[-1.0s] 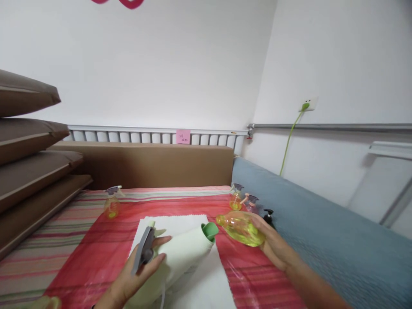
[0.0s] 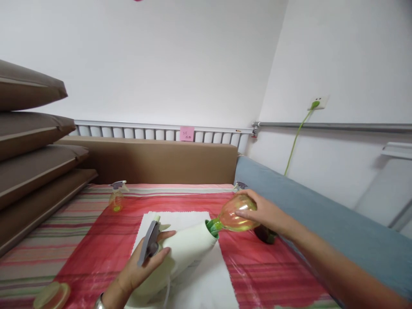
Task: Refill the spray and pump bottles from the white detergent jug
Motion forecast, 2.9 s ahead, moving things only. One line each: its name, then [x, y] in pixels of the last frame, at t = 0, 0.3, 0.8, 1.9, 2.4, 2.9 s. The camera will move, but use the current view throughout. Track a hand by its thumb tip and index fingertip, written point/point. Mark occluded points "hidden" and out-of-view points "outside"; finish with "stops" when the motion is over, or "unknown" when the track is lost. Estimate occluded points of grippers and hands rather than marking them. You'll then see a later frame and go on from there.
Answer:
white detergent jug: [175, 257] [174, 257] [171, 257] [152, 238] stops
yellow-green spray bottle: [238, 215] [227, 211] [215, 209] hidden hidden [193, 301]
gray and pale green trigger spray head: [151, 240] [151, 241] [145, 244] [114, 237] [101, 245] [78, 260]
left hand: [167, 246]/[171, 233] [167, 248]/[172, 234] [161, 250]/[166, 235] [131, 230]/[132, 223] unknown
right hand: [236, 210]/[236, 195] [226, 220]/[220, 199] [215, 222]/[204, 196] unknown

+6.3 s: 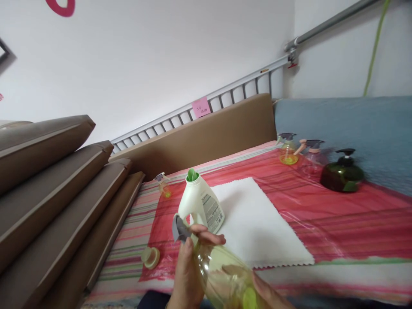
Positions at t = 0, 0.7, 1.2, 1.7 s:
gray and pale green trigger spray head: [182, 228] [189, 220] [186, 223] [188, 220]
left hand: [189, 236]/[202, 231] [196, 235]/[196, 226] [196, 237]/[194, 231] [206, 238]/[204, 224]

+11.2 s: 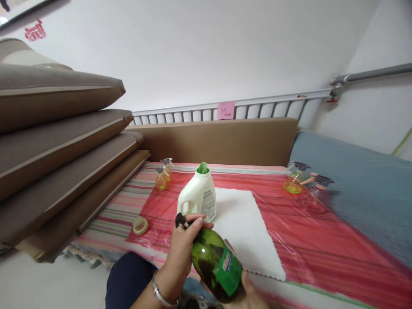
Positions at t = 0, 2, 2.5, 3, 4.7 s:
white detergent jug: [198, 197] [199, 202] [199, 202] [208, 207] [214, 205]
dark green pump bottle: [216, 264] hidden hidden [307, 230] hidden
black pump head: [181, 221] [177, 205] [180, 201] [190, 203] [200, 197]
left hand: [202, 218]/[202, 218] [185, 198]/[181, 188] [189, 199]/[188, 189] [200, 206]/[201, 189] [207, 202]/[211, 185]

